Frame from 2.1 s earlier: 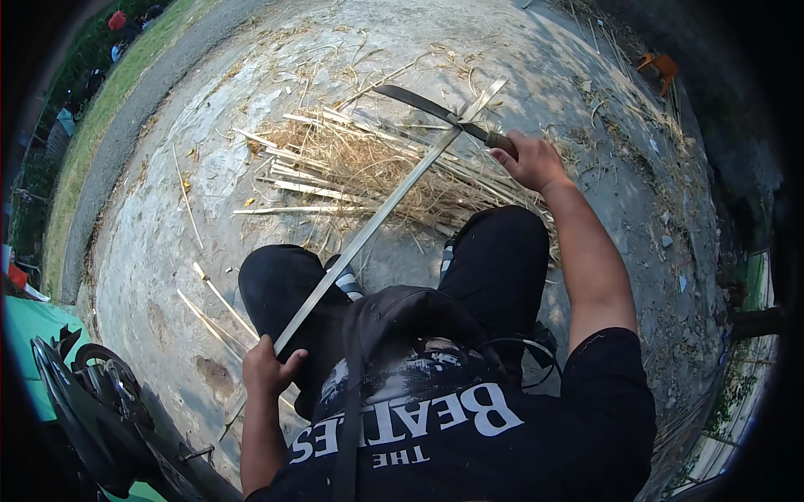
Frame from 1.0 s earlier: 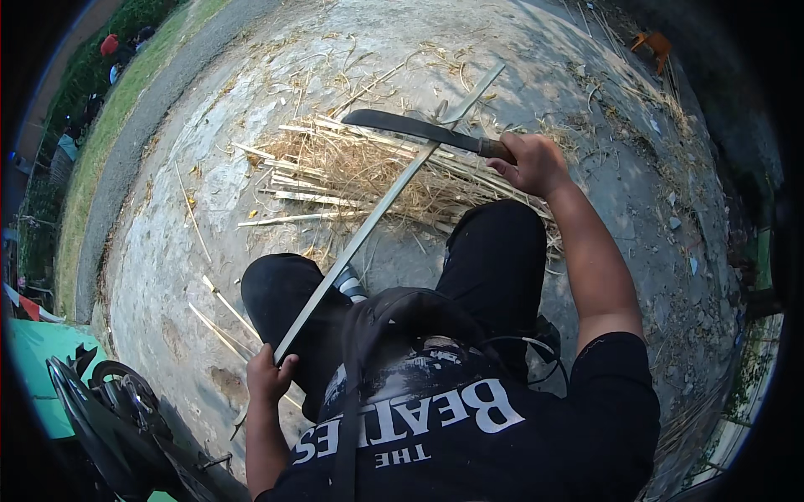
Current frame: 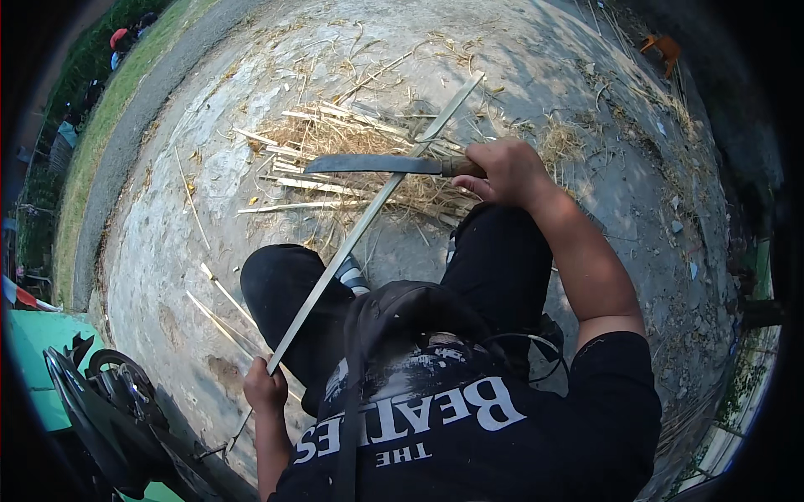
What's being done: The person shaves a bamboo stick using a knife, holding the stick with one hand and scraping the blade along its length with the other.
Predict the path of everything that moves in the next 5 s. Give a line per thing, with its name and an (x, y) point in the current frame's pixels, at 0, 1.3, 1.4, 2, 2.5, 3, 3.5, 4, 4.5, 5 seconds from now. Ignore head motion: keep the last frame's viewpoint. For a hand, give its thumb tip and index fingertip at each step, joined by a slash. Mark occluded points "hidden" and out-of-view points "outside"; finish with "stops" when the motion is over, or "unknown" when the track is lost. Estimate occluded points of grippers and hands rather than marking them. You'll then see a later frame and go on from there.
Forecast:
long bamboo strip: (359, 228) (372, 228) (371, 234) (375, 232) (375, 234) (371, 231) (377, 232) stops
wooden-handled machete knife: (400, 164) (429, 129) (446, 130) (454, 118) (414, 181) (460, 114) (478, 106) (425, 183) (461, 128) (487, 107)
right hand: (456, 179)/(483, 164) (476, 177)/(498, 162) (488, 160)/(509, 150) (494, 156)/(517, 150) (477, 195)/(500, 177) (502, 158)/(525, 160) (509, 156)/(532, 152) (486, 199)/(510, 180) (510, 168)/(532, 166) (524, 142)/(548, 147)

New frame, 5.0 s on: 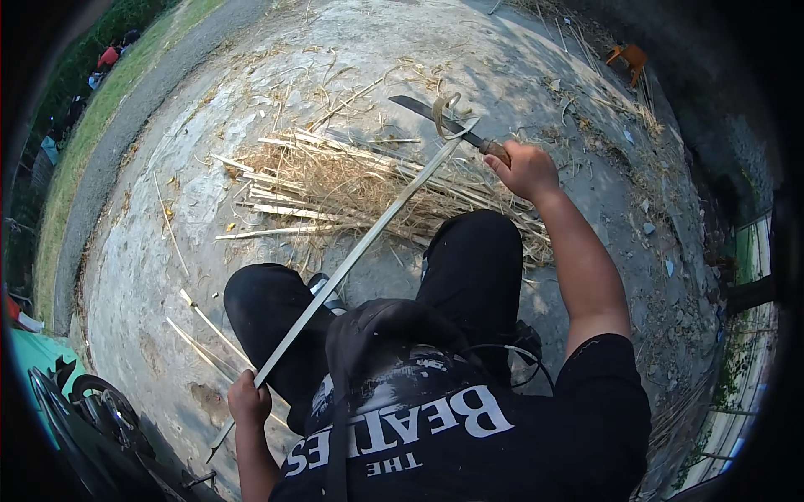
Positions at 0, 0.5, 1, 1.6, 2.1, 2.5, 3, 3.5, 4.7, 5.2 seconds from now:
long bamboo strip: (354, 255) (359, 255) (359, 256) (372, 262) (379, 257) (302, 214) (289, 230) (299, 232) (297, 232) (297, 214)
wooden-handled machete knife: (454, 127) (446, 135) (450, 147) (483, 142) (516, 115) (557, 159) (440, 113) (286, 247) (277, 260) (279, 230)
right hand: (490, 158)/(514, 161) (494, 177)/(513, 166) (491, 190)/(509, 184) (508, 183)/(521, 189) (538, 161)/(555, 173) (562, 190)/(556, 209) (482, 179)/(492, 171) (343, 246)/(355, 223) (332, 258)/(348, 235) (332, 245)/(347, 220)

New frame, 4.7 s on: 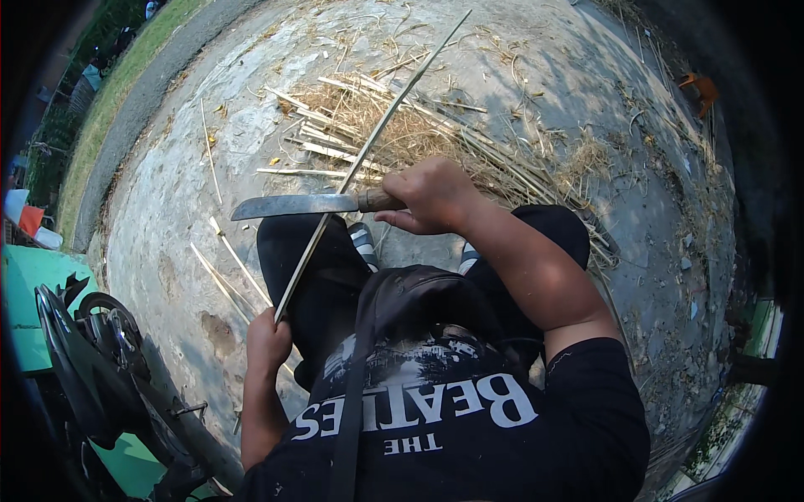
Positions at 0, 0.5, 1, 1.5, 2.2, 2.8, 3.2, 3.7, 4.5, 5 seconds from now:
long bamboo strip: (348, 179) (351, 160) (347, 166) (345, 166) (343, 164) (349, 162) (343, 164) (344, 156) (336, 148) (338, 152)
wooden-handled machete knife: (324, 203) (332, 173) (338, 153) (344, 149) (319, 197) (319, 216) (331, 138) (344, 127) (325, 195) (330, 179)
left hand: (283, 313)/(281, 322) (283, 317)/(281, 321) (283, 315)/(281, 318) (284, 313)/(280, 318) (282, 323)/(278, 318) (278, 320)/(271, 302) stops
right hand: (384, 213)/(406, 192) (387, 199)/(408, 177) (394, 175)/(415, 161) (398, 173)/(419, 159) (383, 205)/(405, 185) (382, 210)/(400, 187) (387, 176)/(414, 160) (398, 165)/(425, 155) (393, 189)/(413, 170) (393, 188)/(414, 167)

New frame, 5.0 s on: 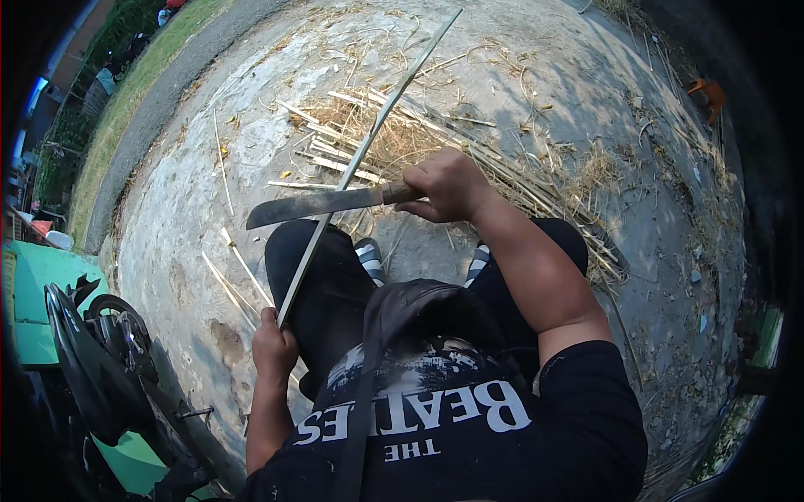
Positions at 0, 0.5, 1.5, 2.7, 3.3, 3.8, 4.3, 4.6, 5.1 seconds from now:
long bamboo strip: (349, 172) (357, 185) (364, 187) (342, 172) (346, 173) (331, 180) (335, 187) (332, 183) (336, 189)
wooden-handled machete knife: (339, 201) (363, 154) (345, 205) (392, 116) (387, 106) (368, 124) (356, 161) (354, 146) (366, 130)
left hand: (283, 327)/(278, 314) (286, 335)/(282, 321) (284, 339)/(280, 323) (279, 335)/(277, 323) (281, 330)/(280, 319) (272, 347)/(270, 337) (269, 352)/(270, 343) (268, 355)/(271, 344) (262, 358)/(264, 349)
right hand: (400, 211)/(421, 190) (414, 192)/(437, 177) (410, 209)/(432, 190) (437, 149)/(464, 147) (424, 145)/(451, 142) (416, 175)/(439, 162) (414, 191)/(436, 174) (406, 181)/(433, 169) (416, 167)/(443, 158)

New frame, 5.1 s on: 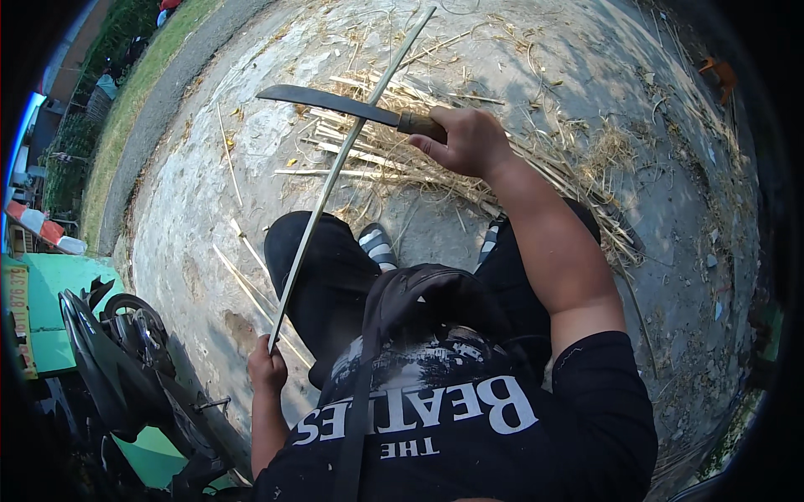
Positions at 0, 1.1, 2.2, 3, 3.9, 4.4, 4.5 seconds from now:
long bamboo strip: (335, 171) (332, 163) (349, 187) (331, 198) (343, 171) (337, 169) (343, 174)
wooden-handled machete knife: (357, 108) (340, 179) (366, 128) (327, 183) (343, 125) (362, 101) (337, 179)
left hand: (271, 347)/(273, 338) (277, 342)/(274, 336) (286, 340)/(287, 354) (284, 339)/(284, 356) (279, 332)/(282, 359) (279, 331)/(285, 361) (287, 337)/(284, 358)
right hand: (412, 142)/(441, 132) (398, 185)/(426, 163) (410, 155)/(435, 142) (389, 184)/(415, 162) (393, 157)/(423, 147) (410, 136)/(438, 132) (399, 179)/(424, 159)

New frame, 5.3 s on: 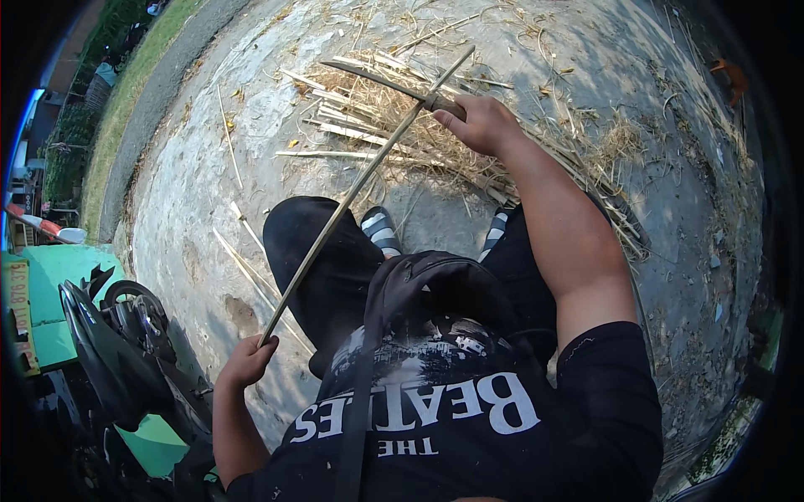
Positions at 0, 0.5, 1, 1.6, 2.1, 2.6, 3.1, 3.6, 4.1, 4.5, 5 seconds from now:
long bamboo strip: (359, 186) (357, 166) (344, 162) (345, 190) (360, 163) (356, 168) (347, 157) (356, 151) (360, 140) (359, 144) (367, 136)
wooden-handled machete knife: (396, 87) (357, 132) (376, 103) (381, 109) (363, 107) (349, 142) (378, 90) (433, 38) (427, 33) (393, 64) (466, 19)
left hand: (274, 341)/(267, 357) (296, 321)/(295, 323) (283, 310)/(282, 327) (272, 312)/(266, 318) (283, 311)/(278, 327) (279, 309)/(277, 322) (280, 310)/(280, 301) (280, 309)/(280, 300) (279, 307)/(280, 301) (279, 304)/(280, 301) (283, 299)/(285, 294)
right hand: (434, 119)/(458, 122) (414, 153)/(437, 142) (428, 133)/(452, 125) (430, 136)/(458, 127) (424, 133)/(454, 121) (410, 155)/(439, 135) (443, 118)/(471, 109) (464, 79)/(490, 87) (464, 87)/(488, 87) (451, 98)/(479, 94) (502, 67)/(519, 79)

